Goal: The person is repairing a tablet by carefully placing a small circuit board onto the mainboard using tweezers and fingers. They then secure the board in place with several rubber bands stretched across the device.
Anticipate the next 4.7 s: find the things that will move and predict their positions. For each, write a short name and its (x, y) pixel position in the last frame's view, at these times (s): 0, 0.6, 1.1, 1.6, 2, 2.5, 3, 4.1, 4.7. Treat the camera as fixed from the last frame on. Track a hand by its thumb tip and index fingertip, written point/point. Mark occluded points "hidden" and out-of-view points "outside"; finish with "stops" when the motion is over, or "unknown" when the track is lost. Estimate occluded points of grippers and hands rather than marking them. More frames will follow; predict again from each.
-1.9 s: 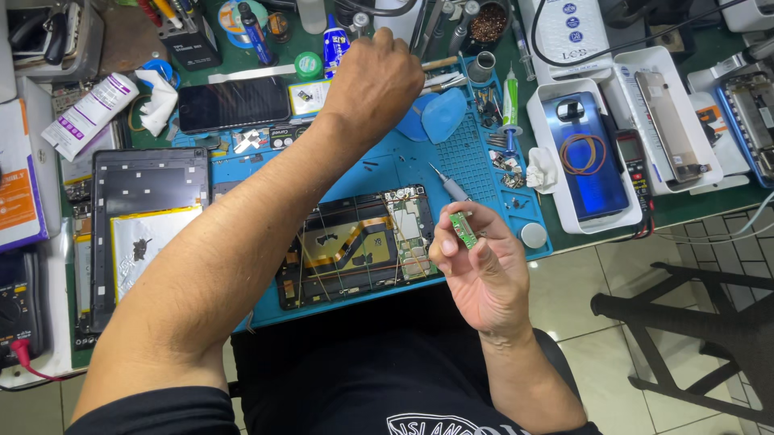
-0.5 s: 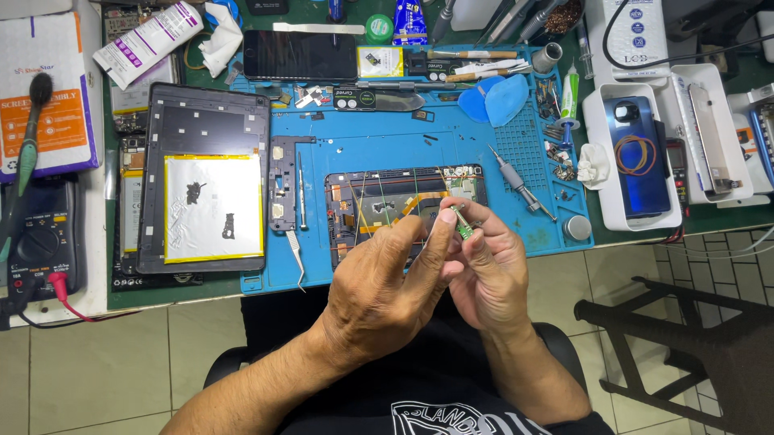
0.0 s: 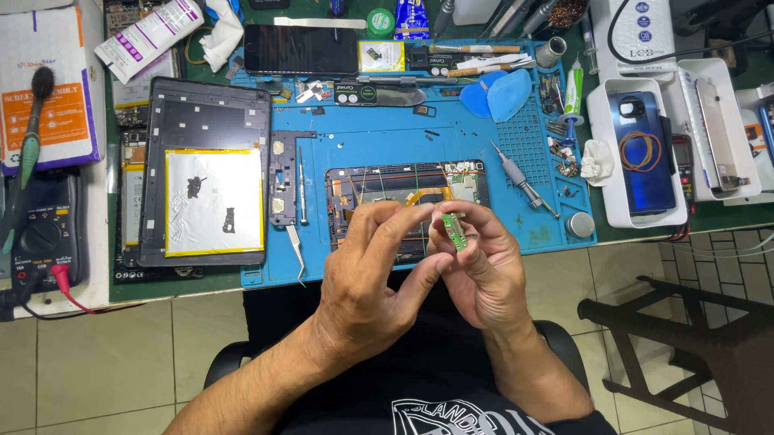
small green circuit board: (455, 232) (416, 241) (359, 245) (318, 215) (321, 215) (318, 211) (293, 206) (324, 213) (323, 215)
left hand: (446, 253)/(426, 205) (409, 259)/(398, 216) (360, 260)/(341, 223) (317, 230)/(308, 199) (324, 230)/(315, 199) (319, 227)/(311, 195) (301, 225)/(283, 189) (330, 228)/(319, 199) (332, 231)/(320, 198)
right hand: (465, 246)/(448, 209) (428, 260)/(419, 218) (398, 277)/(390, 226) (371, 233)/(365, 208) (354, 205)/(340, 190) (353, 205)/(335, 189) (342, 228)/(317, 217) (334, 222)/(335, 219) (326, 229)/(333, 220)

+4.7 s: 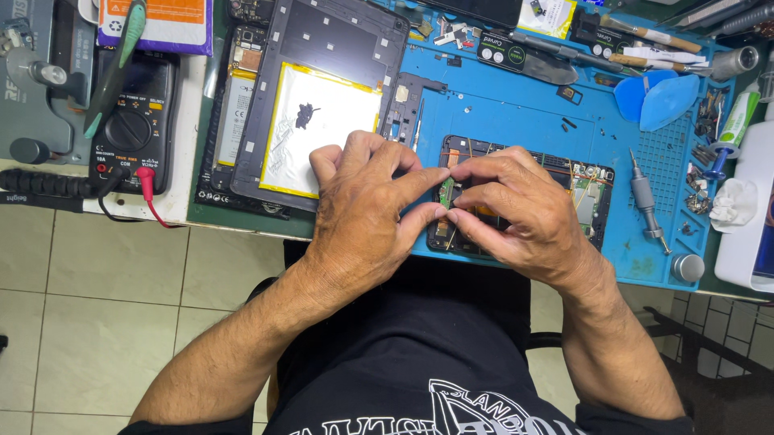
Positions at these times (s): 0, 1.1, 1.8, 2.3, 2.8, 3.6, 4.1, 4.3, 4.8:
small green circuit board: (445, 193) (441, 191) (448, 194) hidden hidden (469, 202) (463, 200) stops
wooden-handled brush: (653, 35) (653, 35) (653, 35) (653, 35) (678, 41) (444, 106) (439, 163) (452, 161) (418, 151)
left hand: (445, 212)/(448, 172) (413, 217)/(405, 195) (307, 125)/(305, 92) (588, 86)/(556, 91) (651, 33)/(632, 42) (456, 156)/(459, 145) (451, 179)/(445, 178) (453, 177)/(449, 174) (442, 165)/(431, 166)
right hand: (447, 210)/(460, 203) (448, 212)/(444, 194) (449, 207)/(452, 182) (471, 217)/(475, 190) (494, 216)/(490, 191) (469, 218)/(479, 187) (462, 213)/(475, 177) (462, 212)/(475, 176) (462, 211)/(478, 170)

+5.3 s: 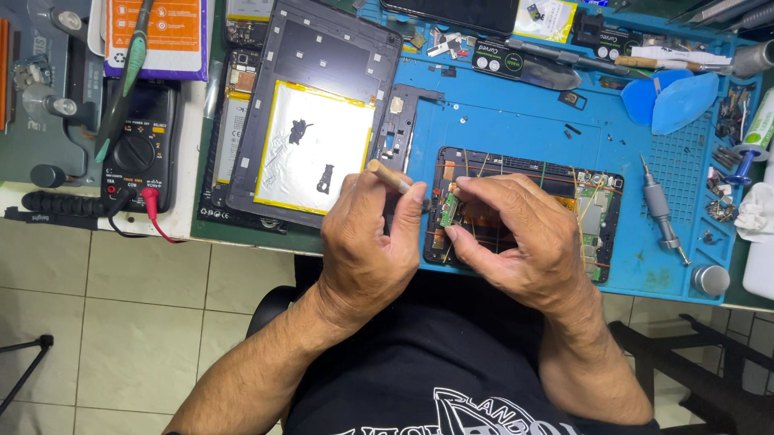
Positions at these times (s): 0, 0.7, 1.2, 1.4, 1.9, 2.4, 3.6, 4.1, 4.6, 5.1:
small green circuit board: (449, 210) (447, 211) (448, 211) (447, 213) (449, 210) (447, 212) (465, 217) (448, 207) (429, 206) (427, 206)
wooden-handled brush: (393, 179) (399, 172) (425, 168) (443, 164) (401, 163) (395, 171) hidden (646, 51) stops
left hand: (415, 186)/(406, 190) (418, 186)/(410, 187) (437, 184)/(431, 186) (445, 184)/(447, 169) (421, 177)/(410, 184) (416, 181)/(409, 187) (683, 39)/(656, 54) (422, 107)/(390, 117) (382, 203)/(380, 192) (387, 228)/(402, 202)
right hand: (450, 224)/(463, 183) (448, 222)/(461, 182) (449, 225)/(463, 179) (449, 223)/(464, 176) (449, 225)/(467, 172) (448, 226)/(466, 173) (463, 229)/(477, 189) (450, 218)/(463, 164) (439, 219)/(433, 157) (435, 223)/(427, 147)

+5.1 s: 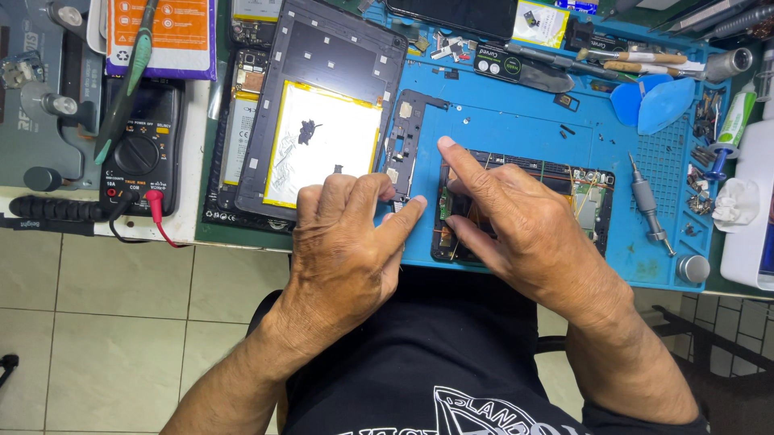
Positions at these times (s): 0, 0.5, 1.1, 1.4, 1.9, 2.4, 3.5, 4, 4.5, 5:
curved metal tweezers: (398, 208) hidden hidden hidden hidden hidden (373, 238) (517, 314) (391, 254) (415, 239)
left hand: (404, 225)/(420, 199) (406, 222)/(437, 200) (412, 218)/(442, 197) (416, 217)/(439, 196) (414, 218)/(440, 198) (410, 212)/(443, 195) (367, 265)/(340, 303) (474, 335)/(437, 349) (440, 252)/(436, 236) (448, 236)/(444, 220)
right hand: (451, 220)/(449, 145) (448, 217)/(447, 139) (449, 221)/(476, 130) (465, 210)/(470, 144) (494, 207)/(464, 162) (476, 223)/(477, 214) (541, 220)/(535, 209) (530, 314)/(509, 305) (523, 272)/(532, 245) (497, 238)/(498, 226)

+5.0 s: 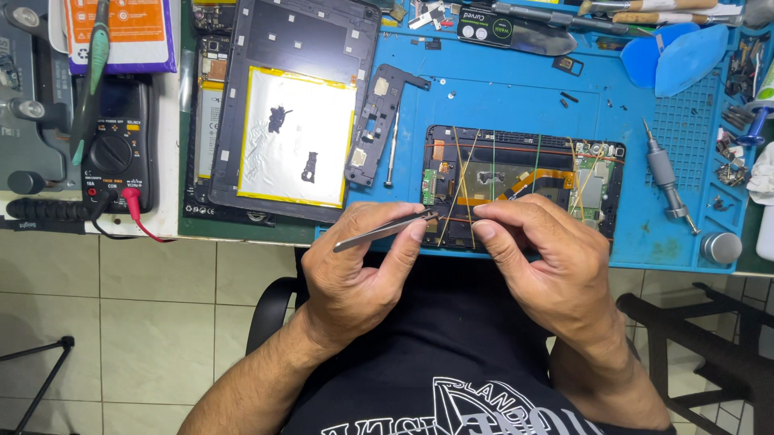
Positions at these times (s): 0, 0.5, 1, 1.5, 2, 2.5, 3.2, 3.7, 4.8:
curved metal tweezers: (383, 230) (379, 219) (380, 218) (379, 232) (348, 246) (388, 176) (381, 153) stops
left hand: (420, 225)/(413, 209) (417, 214)/(406, 199) (417, 211)/(408, 198) (418, 219)/(413, 207) (385, 235)/(388, 221) (393, 196)/(364, 224) (405, 206)/(420, 178) (407, 202)/(420, 179) (392, 207)/(421, 176)
right hand: (479, 224)/(481, 211) (482, 220)/(482, 212) (483, 219)/(482, 211) (485, 214)/(482, 205) (455, 200)/(435, 177) (450, 197)/(428, 184) (446, 199)/(430, 180) (457, 195)/(443, 184) (422, 201)/(427, 186)

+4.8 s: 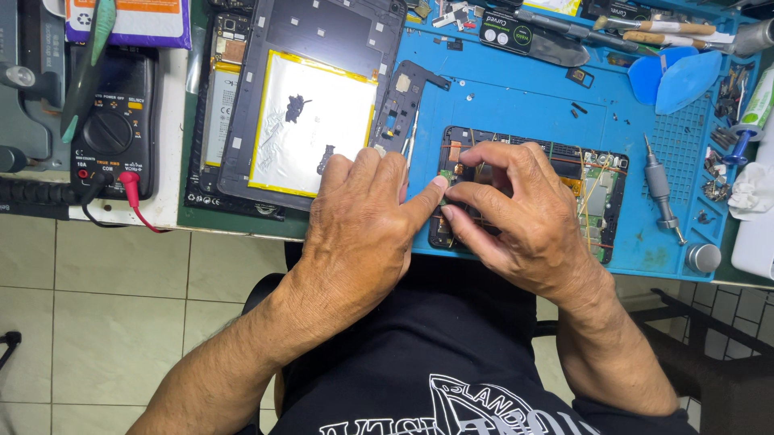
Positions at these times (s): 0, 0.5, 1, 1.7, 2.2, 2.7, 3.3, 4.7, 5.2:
right hand: (444, 202)/(452, 187) (447, 210)/(460, 190) (449, 209)/(458, 197) (446, 213)/(468, 193) (447, 213)/(462, 191) (451, 210)/(463, 195) (446, 209)/(455, 190) (440, 219)/(464, 175) (448, 214)/(476, 167)

